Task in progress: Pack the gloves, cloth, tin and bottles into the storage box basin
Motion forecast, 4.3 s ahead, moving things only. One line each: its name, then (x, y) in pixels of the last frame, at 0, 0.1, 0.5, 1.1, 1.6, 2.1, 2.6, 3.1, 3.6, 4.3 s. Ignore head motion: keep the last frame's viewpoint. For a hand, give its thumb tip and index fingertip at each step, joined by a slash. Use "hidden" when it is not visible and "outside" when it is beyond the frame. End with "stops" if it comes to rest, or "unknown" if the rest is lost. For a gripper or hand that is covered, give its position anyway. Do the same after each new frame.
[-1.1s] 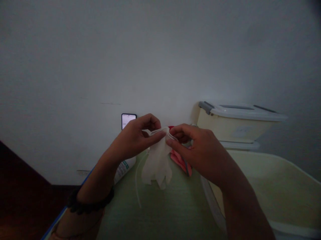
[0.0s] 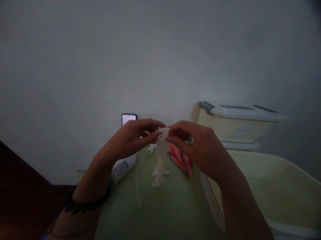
white disposable gloves: (160, 155) (160, 155) (160, 158) (158, 159) (159, 158) (158, 158) (158, 158) (159, 158) (161, 157) (179, 150)
left hand: (162, 135)/(166, 131) (161, 134)/(163, 129) (162, 142)/(168, 138) (160, 141)/(162, 139) (160, 147)/(163, 138) (159, 144)/(161, 138) (159, 141)/(161, 138) (161, 143)/(164, 138) (164, 139)/(164, 131) (170, 153)/(167, 143)
right hand: (170, 138)/(168, 137) (170, 139)/(169, 138) (169, 142)/(169, 140) (171, 143)/(171, 143) (174, 142)/(174, 142) (173, 143)/(174, 143) (170, 146)/(174, 142) (168, 144)/(171, 138) (170, 137)/(171, 132) (190, 115)/(188, 108)

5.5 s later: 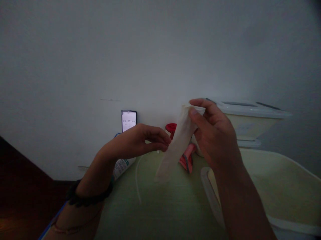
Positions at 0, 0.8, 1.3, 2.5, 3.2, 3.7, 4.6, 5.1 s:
white disposable gloves: (178, 144) (177, 143) (175, 144) (175, 149) (167, 188) (167, 199) (164, 199) (164, 201)
left hand: (165, 149)/(172, 147) (171, 154)/(171, 151) (175, 156)/(170, 159) (179, 162)/(178, 165) (170, 175)/(171, 172) (163, 173)/(164, 171) (157, 177)/(163, 179) (155, 176)/(165, 179)
right hand: (192, 111)/(188, 104) (183, 114)/(185, 107) (178, 117)/(184, 112) (180, 115)/(186, 113) (160, 142)/(159, 135) (168, 171)/(166, 162) (167, 233)/(167, 232) (172, 209)/(168, 209)

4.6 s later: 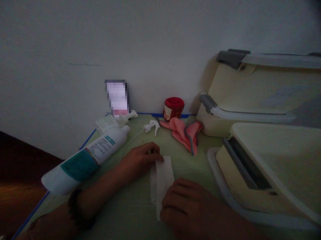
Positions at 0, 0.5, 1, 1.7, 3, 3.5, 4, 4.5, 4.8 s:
white disposable gloves: (162, 185) (163, 188) (166, 189) (163, 187) (164, 188) (166, 191) (166, 193) (165, 188) (165, 188)
left hand: (154, 160)/(162, 163) (152, 160)/(164, 162) (156, 160)/(162, 160) (160, 167)/(160, 165) (160, 170)/(160, 165) (162, 219)/(162, 196) (161, 228)/(163, 196) (159, 163)/(158, 157) (159, 163)/(157, 158)
right hand: (166, 225)/(166, 222) (172, 198)/(166, 198) (177, 165)/(171, 159) (165, 205)/(168, 187) (169, 224)/(175, 187) (174, 221)/(175, 190) (173, 224)/(173, 190) (174, 170)/(172, 158) (171, 171)/(170, 155)

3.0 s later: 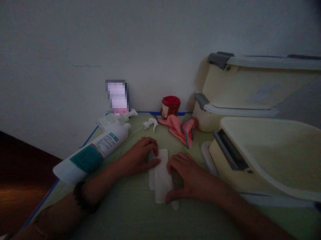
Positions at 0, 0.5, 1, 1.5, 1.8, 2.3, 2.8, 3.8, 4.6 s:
white disposable gloves: (161, 177) (164, 179) (163, 181) (162, 177) (163, 178) (163, 176) (163, 167) (163, 164) (163, 171)
left hand: (158, 161)/(158, 157) (159, 203)/(160, 183) (158, 210)/(161, 183) (157, 156)/(157, 151) (157, 156)/(155, 152) (159, 153)/(155, 147) (161, 157)/(158, 146) (161, 157)/(160, 154) (157, 165)/(160, 168)
right hand: (166, 206)/(171, 176) (170, 203)/(171, 179) (170, 206)/(170, 179) (171, 162)/(169, 152) (168, 162)/(168, 149) (167, 159)/(168, 152) (169, 157)/(168, 156) (170, 159)/(168, 157) (174, 161)/(167, 165)

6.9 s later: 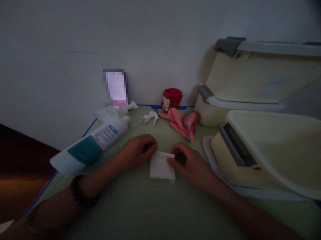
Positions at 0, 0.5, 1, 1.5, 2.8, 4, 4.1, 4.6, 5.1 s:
white disposable gloves: (162, 165) (166, 158) (165, 157) (164, 156) (164, 159) (161, 149) (161, 149) (162, 151) (162, 152)
left hand: (156, 148)/(155, 151) (156, 144)/(161, 142) (161, 151)/(160, 144) (160, 149)/(159, 144) (161, 153)/(160, 152) (159, 143)/(159, 143) (160, 143)/(158, 143) stops
right hand: (170, 160)/(171, 157) (172, 152)/(174, 149) (172, 152)/(174, 149) (170, 152)/(172, 149) (167, 153)/(168, 148) (168, 148)/(165, 147) (168, 149)/(164, 148) (169, 151)/(161, 147) (168, 149)/(167, 158)

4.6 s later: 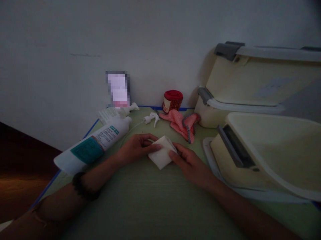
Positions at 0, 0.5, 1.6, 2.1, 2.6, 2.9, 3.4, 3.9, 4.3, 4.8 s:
left hand: (161, 148)/(162, 145) (161, 146)/(160, 145) (161, 146)/(160, 145) (162, 144)/(159, 143) (161, 144)/(160, 144) (159, 143)/(158, 142) (160, 144)/(160, 141) (162, 147)/(159, 141) (162, 155)/(161, 140) (161, 160)/(163, 132)
right hand: (169, 152)/(162, 148) (168, 150)/(168, 159) (167, 152)/(167, 162) (167, 151)/(163, 159) (167, 151)/(161, 154) (168, 151)/(161, 153) (167, 151)/(162, 155) (170, 149)/(164, 153) (172, 147)/(165, 151) (171, 149)/(164, 150)

